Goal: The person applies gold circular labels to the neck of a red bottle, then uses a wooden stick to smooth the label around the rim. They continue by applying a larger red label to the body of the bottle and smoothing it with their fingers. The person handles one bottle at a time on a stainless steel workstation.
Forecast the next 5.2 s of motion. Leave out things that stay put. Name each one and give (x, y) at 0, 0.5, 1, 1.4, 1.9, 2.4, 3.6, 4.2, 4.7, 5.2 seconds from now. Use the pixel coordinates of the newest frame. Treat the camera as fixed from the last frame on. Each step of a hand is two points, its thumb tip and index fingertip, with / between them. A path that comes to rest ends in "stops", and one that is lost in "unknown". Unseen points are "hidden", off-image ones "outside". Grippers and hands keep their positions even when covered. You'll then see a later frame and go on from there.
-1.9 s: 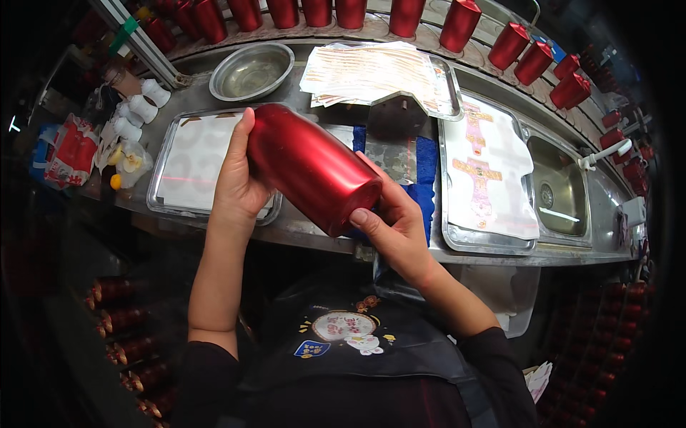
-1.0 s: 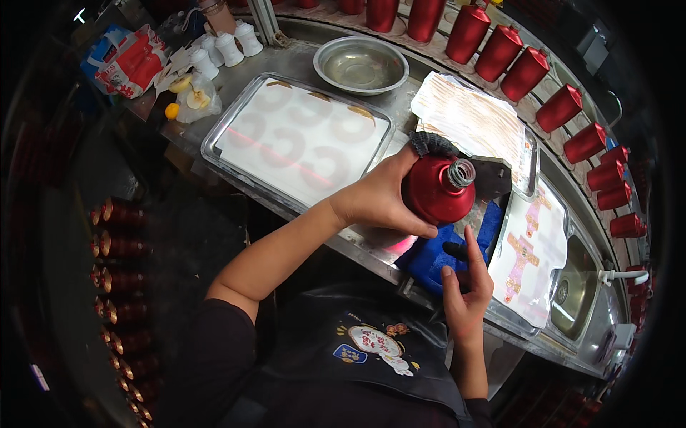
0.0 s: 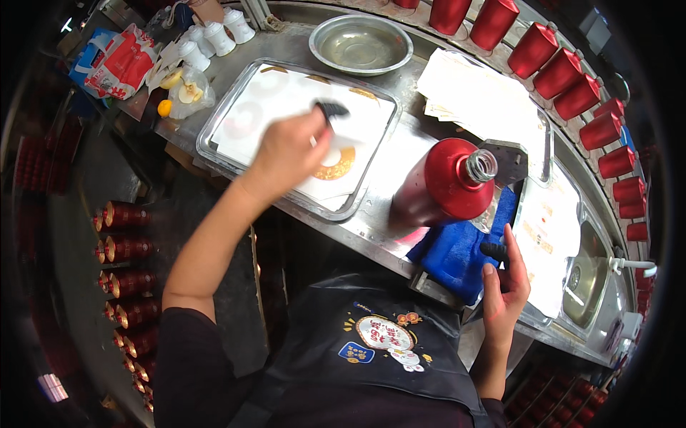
red bottle: (439, 188) (439, 188) (439, 188) (439, 188) (439, 188) (439, 188) (439, 188) (439, 188) (454, 192) (446, 185)
translucent white cover sheet: (284, 123) (321, 22) hidden (582, 344) (524, 370) (484, 353) hidden hidden hidden hidden
gold C-shaped label: hidden (246, 118) (246, 118) (246, 118) (246, 118) (241, 118) (370, 247) (459, 195) (464, 201) (457, 196)
dark blue scraper card: hidden hidden hidden hidden hidden hidden (393, 328) (467, 274) hidden hidden
left hand: (329, 133)/(320, 131) outside (613, 229)/(600, 215) (236, 127)/(221, 126) (225, 109)/(207, 106) (212, 117)/(187, 114) (333, 228)/(311, 169) (429, 203)/(409, 177) (449, 202)/(446, 154) (442, 193)/(438, 149)
right hand: (488, 269)/(509, 227) (545, 189)/(566, 144) (611, 193)/(608, 171) (581, 365)/(576, 359) (526, 373)/(526, 375) (522, 376)/(515, 388) (381, 268)/(365, 244) (483, 224)/(518, 178) (477, 202)/(494, 172) (462, 214)/(483, 166)

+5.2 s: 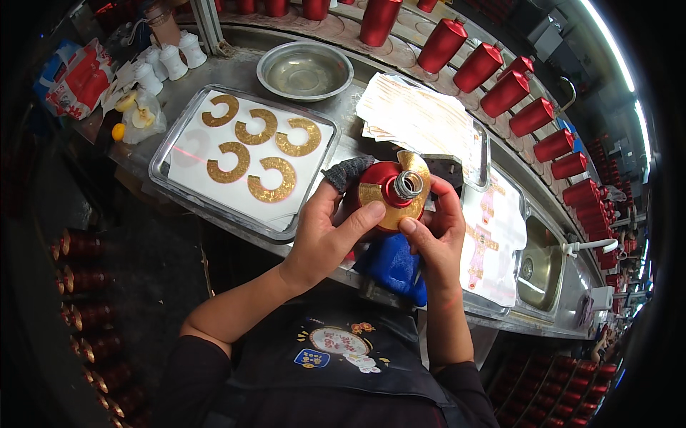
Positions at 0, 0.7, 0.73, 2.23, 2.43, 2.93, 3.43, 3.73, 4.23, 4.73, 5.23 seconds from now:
red bottle: (384, 199) (384, 200) (384, 200) (376, 202) (374, 201) (384, 203) (377, 190) (373, 191) (375, 196) (365, 203) (370, 205)
gold C-shaped label: (397, 209) (389, 210) (389, 210) (375, 209) (373, 210) (392, 210) (378, 191) (376, 193) (383, 200) (372, 208) (366, 210)
left hand: (379, 205)/(374, 166) (377, 203)/(373, 167) (377, 204)/(373, 167) (391, 220)/(371, 177) (390, 219)/(372, 172) (374, 232)/(362, 183) (382, 244)/(374, 210) (386, 240)/(380, 213) (391, 236)/(379, 157) (370, 243)/(365, 163) (383, 211)/(381, 167)
right hand: (400, 223)/(418, 178) (405, 215)/(416, 176) (406, 215)/(417, 176) (404, 207)/(410, 180) (395, 204)/(403, 182) (399, 215)/(415, 180) (403, 192)/(411, 168) (410, 176)/(407, 167) (408, 183)/(407, 159) (401, 193)/(403, 169) (394, 213)/(399, 181)

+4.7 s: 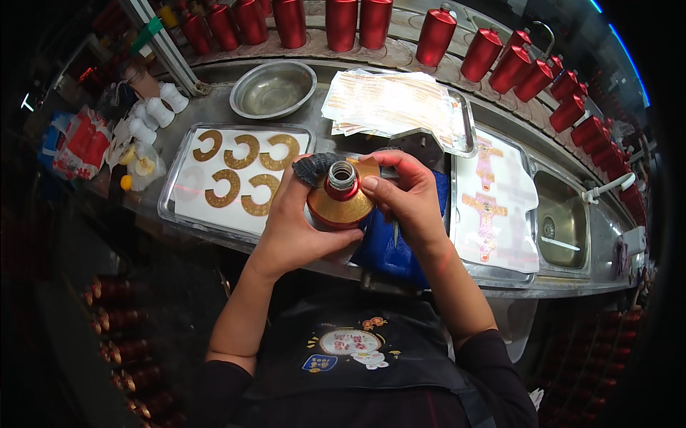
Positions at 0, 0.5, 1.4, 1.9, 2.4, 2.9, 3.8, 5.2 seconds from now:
dark blue scraper card: (396, 232) hidden hidden (394, 219) (387, 181) (383, 200) (322, 231) (354, 215)
left hand: (351, 236)/(328, 163) (346, 204)/(340, 163) (347, 204)/(336, 160) (344, 214)/(337, 164) (344, 206)/(330, 154) (357, 229)/(346, 157) (352, 212)/(316, 180) (367, 222)/(331, 166)
right hand: (363, 182)/(363, 159) (363, 203)/(364, 171) (356, 200)/(360, 181) (388, 213)/(392, 195) (380, 163)/(385, 141) (382, 222)/(367, 207) (335, 240)/(311, 235) (360, 225)/(341, 210)

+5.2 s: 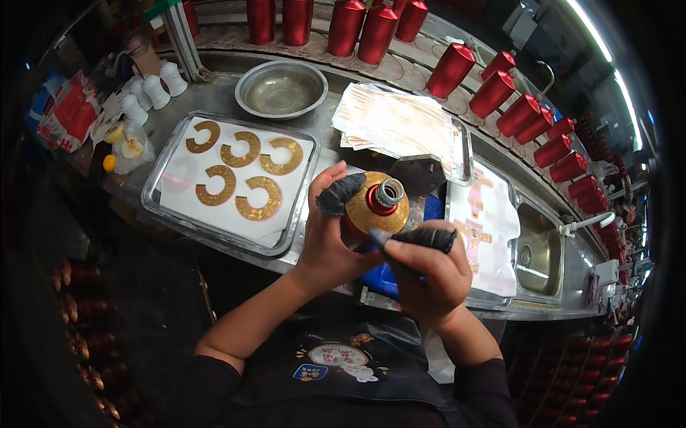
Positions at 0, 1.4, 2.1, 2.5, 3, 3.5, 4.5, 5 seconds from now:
red bottle: (371, 214) (361, 221) (362, 220) (365, 221) (360, 220) (331, 207) (368, 206) (366, 209)
gold C-shaped label: (375, 217) (361, 236) (366, 231) (371, 232) (359, 231) (323, 201) (361, 207) (364, 211)
dark blue scraper card: (394, 244) (413, 180) (404, 175) (384, 151) (415, 162) (423, 214) (409, 245) (384, 268)
left hand: (385, 243)/(360, 181) (365, 257)/(365, 184) (367, 252)/(360, 180) (372, 264)/(353, 171) (369, 257)/(362, 185) (353, 232)/(328, 188) (385, 238)/(357, 188) (391, 235)/(347, 189)
right hand: (395, 252)/(388, 240) (401, 178)/(407, 168) (389, 172)/(393, 161) (369, 157)/(371, 144) (397, 160)/(406, 156) (397, 248)/(411, 243) (394, 263)/(396, 255) (391, 276)/(395, 268)

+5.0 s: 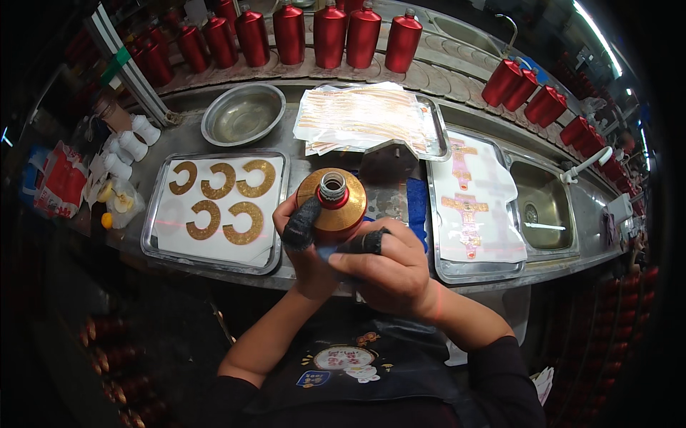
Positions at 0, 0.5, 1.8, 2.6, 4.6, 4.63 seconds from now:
red bottle: (330, 210) (325, 215) (386, 247) (385, 260) stops
gold C-shaped label: (333, 213) (327, 214) (391, 185) (393, 184) hidden hidden
dark blue scraper card: (338, 256) (410, 198) (439, 266) (449, 267) (538, 277) (538, 281)
left hand: (354, 227)/(303, 195) (357, 242)/(298, 186) (421, 221)/(367, 200) (333, 164)/(323, 167) (487, 202)/(474, 153) (490, 221)/(482, 164)
right hand: (351, 263)/(344, 253) (389, 182)/(400, 176) (402, 301)/(421, 248) (432, 274)/(434, 233) (514, 223)/(499, 234) (518, 224)/(505, 237)

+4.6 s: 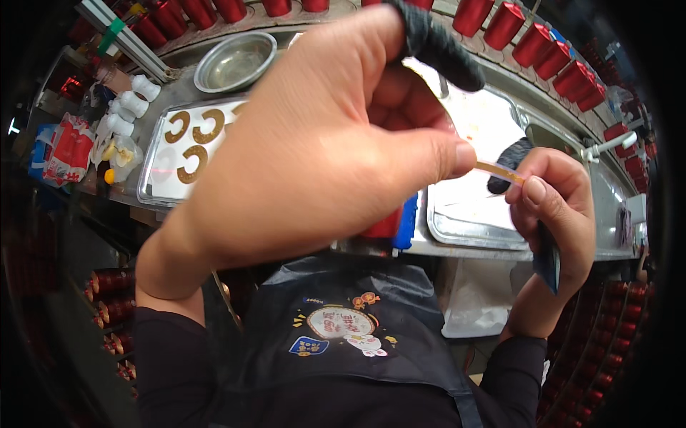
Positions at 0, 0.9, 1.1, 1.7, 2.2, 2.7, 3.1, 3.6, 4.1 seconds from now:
red bottle: (383, 221) (383, 221) (383, 221) (392, 160) (397, 161) (395, 160) (393, 159) stops
dark blue scraper card: (547, 260) (423, 280) (425, 281) (437, 284) (433, 287) (442, 292) (445, 290) (436, 288) (437, 282)
thin gold strip label: (496, 171) (379, 229) (380, 228) (398, 231) (390, 234) (402, 234) (406, 238) (393, 235) (394, 235)
left hand: (482, 156)/(473, 82) (350, 218)/(337, 194) (361, 242)/(335, 162) (387, 226)/(350, 154) (370, 233)/(342, 158) (386, 231)/(357, 159) (388, 231)/(358, 159) (370, 227)/(351, 162) (371, 229)/(351, 160)
right hand: (527, 174)/(509, 191) (403, 232)/(411, 236) (402, 232)/(411, 236) (425, 237)/(430, 242) (419, 238)/(425, 244) (431, 243)/(437, 249) (435, 243)/(440, 249) (424, 240)/(429, 246) (425, 237)/(429, 242)

